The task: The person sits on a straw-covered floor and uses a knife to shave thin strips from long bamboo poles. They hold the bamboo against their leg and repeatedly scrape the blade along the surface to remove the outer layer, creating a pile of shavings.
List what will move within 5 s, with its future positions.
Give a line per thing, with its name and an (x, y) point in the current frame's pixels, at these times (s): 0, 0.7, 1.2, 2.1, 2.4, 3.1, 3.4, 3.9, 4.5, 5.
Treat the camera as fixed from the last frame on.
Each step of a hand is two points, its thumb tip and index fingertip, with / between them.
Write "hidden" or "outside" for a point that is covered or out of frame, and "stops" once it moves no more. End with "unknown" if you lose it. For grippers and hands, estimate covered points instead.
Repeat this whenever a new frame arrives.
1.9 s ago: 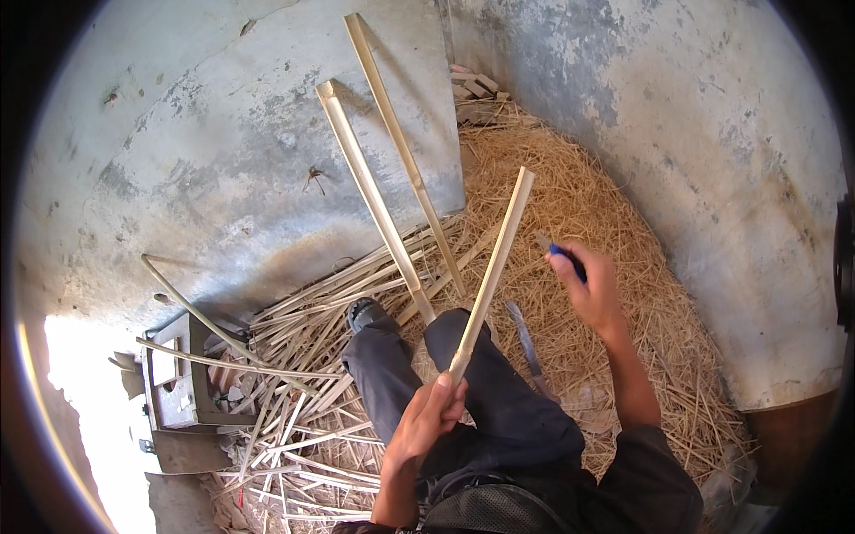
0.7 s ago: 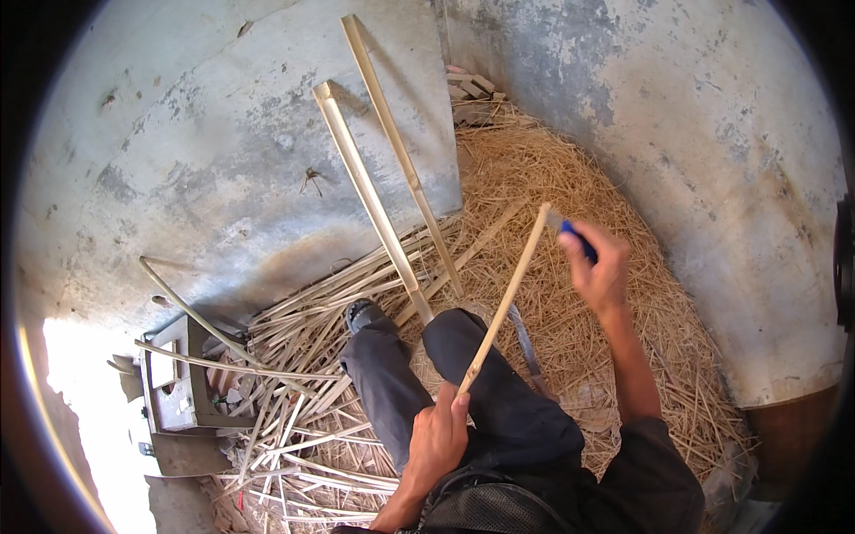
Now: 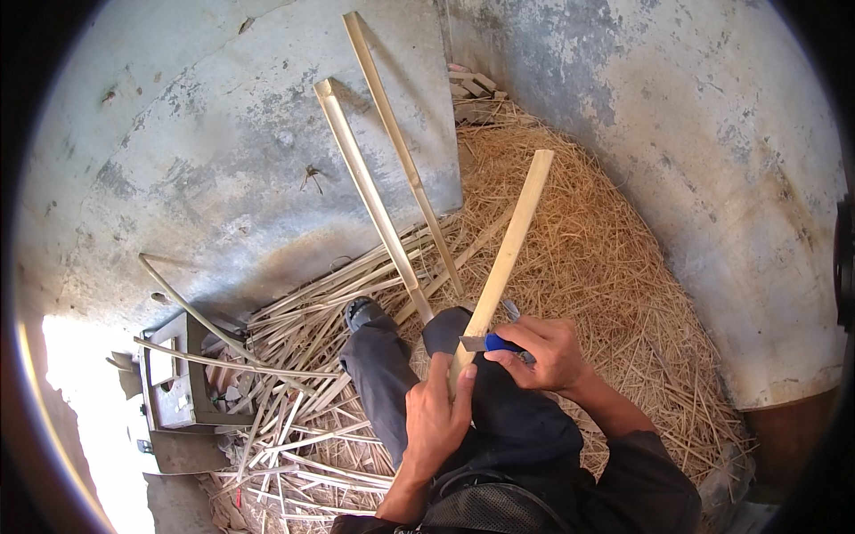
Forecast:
long pale split bamboo strip: (489, 299) (490, 338) (456, 310) (483, 286) (478, 285) (471, 302) (471, 338) (480, 289) (478, 288) (475, 345)
blue-handled utility knife: (500, 344) (590, 215) (568, 259) (486, 341) (483, 335) (508, 275) (593, 178) (489, 332) (494, 315) (574, 189)
left hand: (470, 368)/(456, 369) (459, 408)/(447, 412) (423, 366)/(448, 399) (450, 360)/(463, 380) (448, 358)/(461, 376) (440, 379)/(451, 397) (432, 404)/(442, 425) (449, 365)/(454, 382) (451, 369)/(453, 386) (433, 411)/(437, 429)
right hand: (487, 356)/(499, 334) (573, 214)/(575, 221) (556, 266)/(565, 265) (478, 353)/(485, 331) (476, 348)/(482, 326) (498, 279)/(510, 262) (569, 175)/(571, 178) (477, 345)/(488, 325) (485, 320)/(495, 300) (554, 192)/(560, 196)

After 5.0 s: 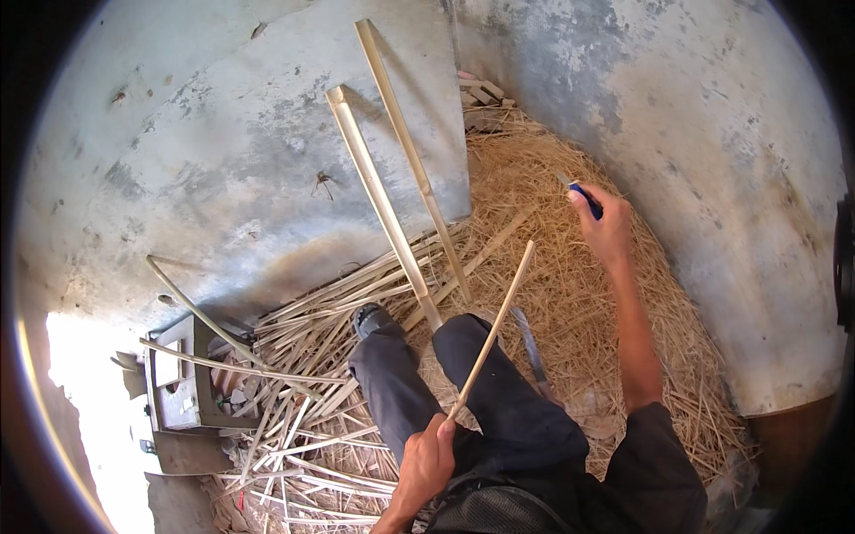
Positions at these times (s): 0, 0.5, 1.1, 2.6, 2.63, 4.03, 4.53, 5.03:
long pale split bamboo strip: (485, 351) (476, 306) (493, 296) (493, 297) (491, 298) (453, 316) (506, 321) (500, 320)
blue-handled utility knife: (584, 198) (568, 250) (497, 344) (507, 330) (506, 330) (589, 280) (547, 298) (541, 300)
left hand: (443, 416)/(446, 434) (448, 378)/(450, 395) (469, 368)/(464, 380) (467, 372)/(459, 381) (467, 373)/(459, 382) (432, 359)/(459, 381) (477, 363)/(502, 380) (502, 368)/(486, 369)
right hand: (564, 200)/(569, 205) (548, 254)/(559, 251) (488, 357)/(497, 334) (492, 344)/(504, 325) (493, 343)/(505, 324) (572, 282)/(575, 283) (516, 311)/(501, 291) (521, 320)/(514, 301)

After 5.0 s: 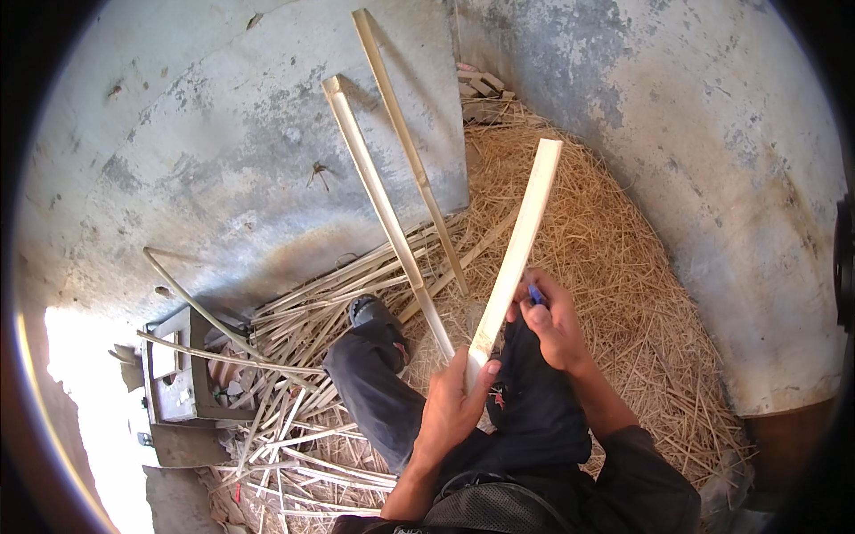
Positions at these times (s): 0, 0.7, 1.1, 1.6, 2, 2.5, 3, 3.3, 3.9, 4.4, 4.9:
long pale split bamboo strip: (494, 314) (487, 312) (480, 314) (471, 333) (460, 362) (475, 318) (474, 318) (470, 318) (469, 364) (471, 319) (469, 319)
blue-handled utility knife: (536, 294) (503, 354) (500, 348) (513, 316) (586, 245) (488, 355) (486, 349) (484, 346) (586, 214) (496, 342) (486, 347)
left hand: (495, 363)/(479, 363) (488, 364)/(469, 368) (477, 363)/(460, 375) (469, 377)/(453, 388) (456, 401)/(443, 412) (462, 365)/(464, 374) (458, 365)/(463, 373) (454, 366)/(458, 377) (449, 405)/(452, 416) (460, 362)/(458, 373) (461, 364)/(456, 370)
right hand: (514, 314)/(508, 294) (492, 369)/(502, 339) (487, 362)/(498, 334) (502, 324)/(515, 305) (566, 247)/(571, 239) (476, 367)/(484, 343) (474, 362)/(485, 338) (473, 360)/(483, 334) (568, 211)/(568, 211) (484, 355)/(496, 332) (476, 359)/(487, 337)

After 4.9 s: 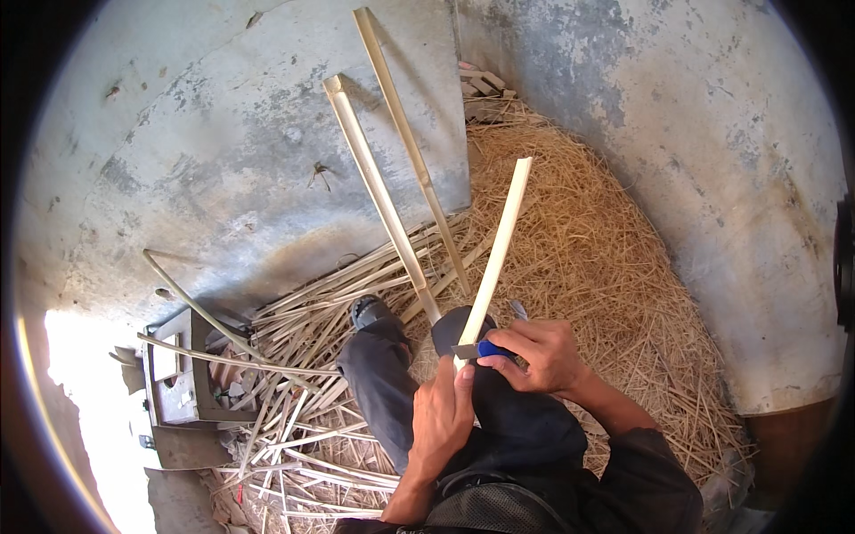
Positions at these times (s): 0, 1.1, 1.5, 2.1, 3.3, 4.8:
long pale split bamboo strip: (474, 322) (448, 364) (465, 336) (481, 327) (471, 337) (458, 358)
blue-handled utility knife: (492, 350) (576, 284) (557, 299) (499, 352) (530, 310) (579, 242)
left hand: (467, 367)/(462, 372) (448, 396)/(432, 409) (464, 368)/(447, 383) (474, 370)/(468, 377) (451, 384)/(453, 411) (449, 399)/(441, 412)
right hand: (482, 362)/(493, 340) (563, 281)/(581, 284) (535, 305)/(545, 292) (488, 364)/(499, 340) (515, 318)/(524, 300) (564, 243)/(568, 241)

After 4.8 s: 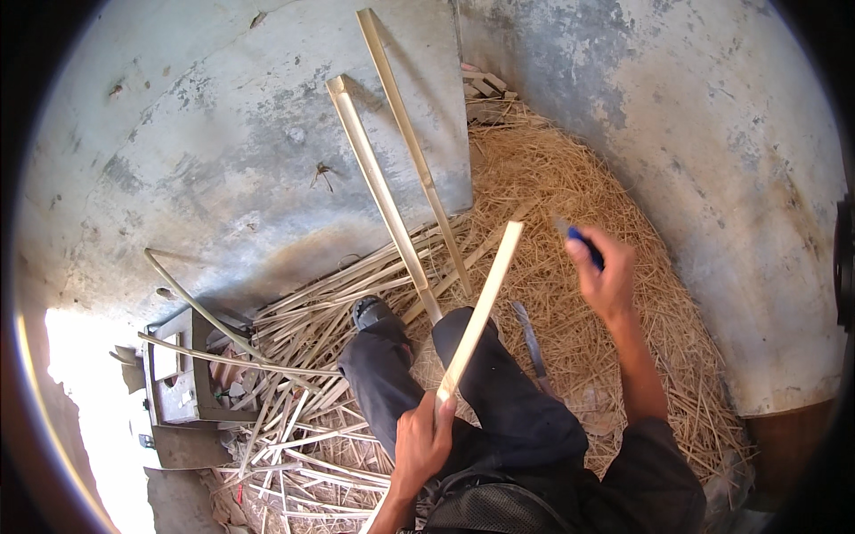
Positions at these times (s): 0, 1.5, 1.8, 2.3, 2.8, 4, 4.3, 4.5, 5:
long pale split bamboo strip: (461, 358) hidden (473, 339) (472, 375) (432, 329) (533, 330) (535, 326) (532, 317) (534, 312)
blue-handled utility knife: (583, 243) (498, 341) (518, 313) (599, 219) (605, 286) (598, 277) (604, 269) (588, 299) (559, 326)
right hand: (568, 244)/(572, 242) (487, 352)/(500, 333) (508, 319)/(522, 303) (579, 218)/(585, 217) (592, 294)/(605, 283) (572, 282)/(558, 254) (583, 276)/(573, 254) (572, 308)/(574, 290) (545, 339)/(558, 316)

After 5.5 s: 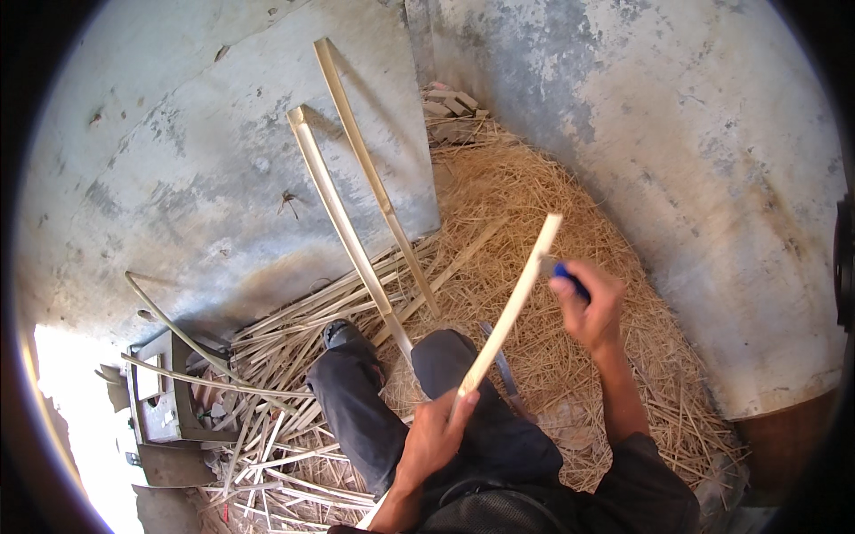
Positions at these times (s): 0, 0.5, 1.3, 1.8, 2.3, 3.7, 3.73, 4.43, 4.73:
long pale split bamboo strip: (484, 360) (471, 344) (466, 352) (468, 384) (156, 304) (390, 284) (404, 274) (478, 327) (490, 294)
blue-handled utility knife: (569, 278) (502, 352) (503, 338) (601, 228) (580, 296) (598, 304) (607, 302) (662, 269) (637, 278)
left hand: (470, 392)/(461, 412) (464, 374)/(455, 393) (464, 381)/(449, 398) (451, 425)/(440, 438) (198, 371)/(209, 376) (379, 343)/(382, 306) (408, 353)/(403, 318) (367, 387)/(347, 369) (402, 381)/(387, 376)
right hand: (549, 282)/(556, 273) (491, 361)/(500, 342) (493, 341)/(505, 326) (584, 227)/(587, 228) (572, 301)/(582, 299) (614, 275)/(603, 280) (622, 274)/(612, 279) (673, 238)/(662, 244) (647, 245)/(631, 230)

